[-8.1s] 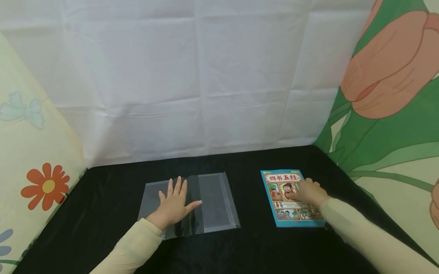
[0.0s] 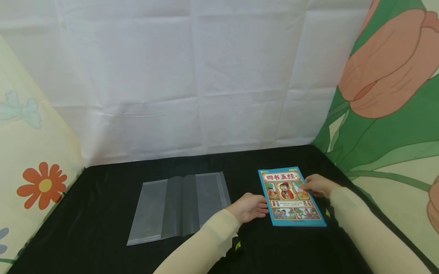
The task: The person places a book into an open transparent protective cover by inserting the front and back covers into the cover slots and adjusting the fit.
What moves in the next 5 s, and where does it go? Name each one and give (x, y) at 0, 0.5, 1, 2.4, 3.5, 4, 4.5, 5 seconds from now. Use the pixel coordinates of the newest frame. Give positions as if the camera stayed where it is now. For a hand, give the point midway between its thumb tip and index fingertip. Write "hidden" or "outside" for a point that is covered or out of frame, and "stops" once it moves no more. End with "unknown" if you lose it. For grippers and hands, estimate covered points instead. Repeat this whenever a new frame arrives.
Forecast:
blue illustrated book: hidden (290, 196) (291, 196) (270, 196) (254, 198) (246, 196) (240, 195) (232, 195)
left hand: (276, 201) (280, 203) (288, 199) (261, 202) (244, 204) unknown

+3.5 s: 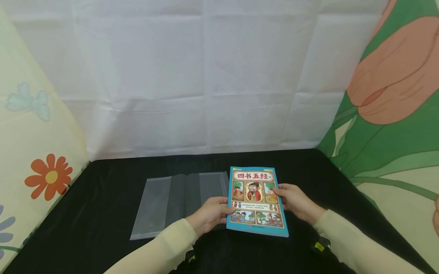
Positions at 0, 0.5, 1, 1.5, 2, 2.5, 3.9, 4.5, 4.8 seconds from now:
blue illustrated book: (256, 199) (248, 197) (242, 196) (234, 196) (229, 196) (224, 196) (213, 197) stops
right hand: (282, 188) (274, 186) (267, 187) (261, 187) (256, 186) (250, 189) (239, 188) stops

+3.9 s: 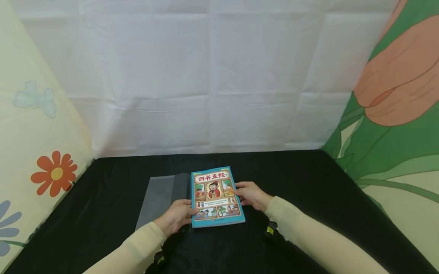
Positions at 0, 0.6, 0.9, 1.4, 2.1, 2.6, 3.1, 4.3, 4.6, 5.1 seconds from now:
left hand: (207, 206) (205, 205) (202, 202) (204, 202) (204, 200) (184, 190) (175, 198) (177, 199) (178, 199) (178, 204)
right hand: (242, 189) (242, 189) (241, 190) (241, 189) (240, 189) (238, 186) (238, 185) (226, 168) (214, 171) (201, 185)

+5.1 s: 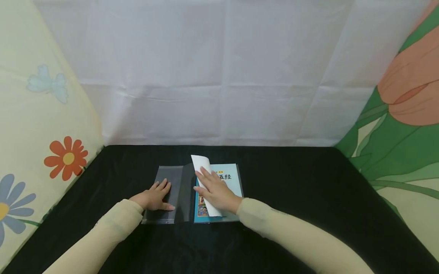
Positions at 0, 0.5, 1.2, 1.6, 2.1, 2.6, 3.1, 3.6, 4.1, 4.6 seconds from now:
right hand: (204, 179) (205, 179) (202, 182) (200, 186) (199, 189) (195, 189) (191, 188) stops

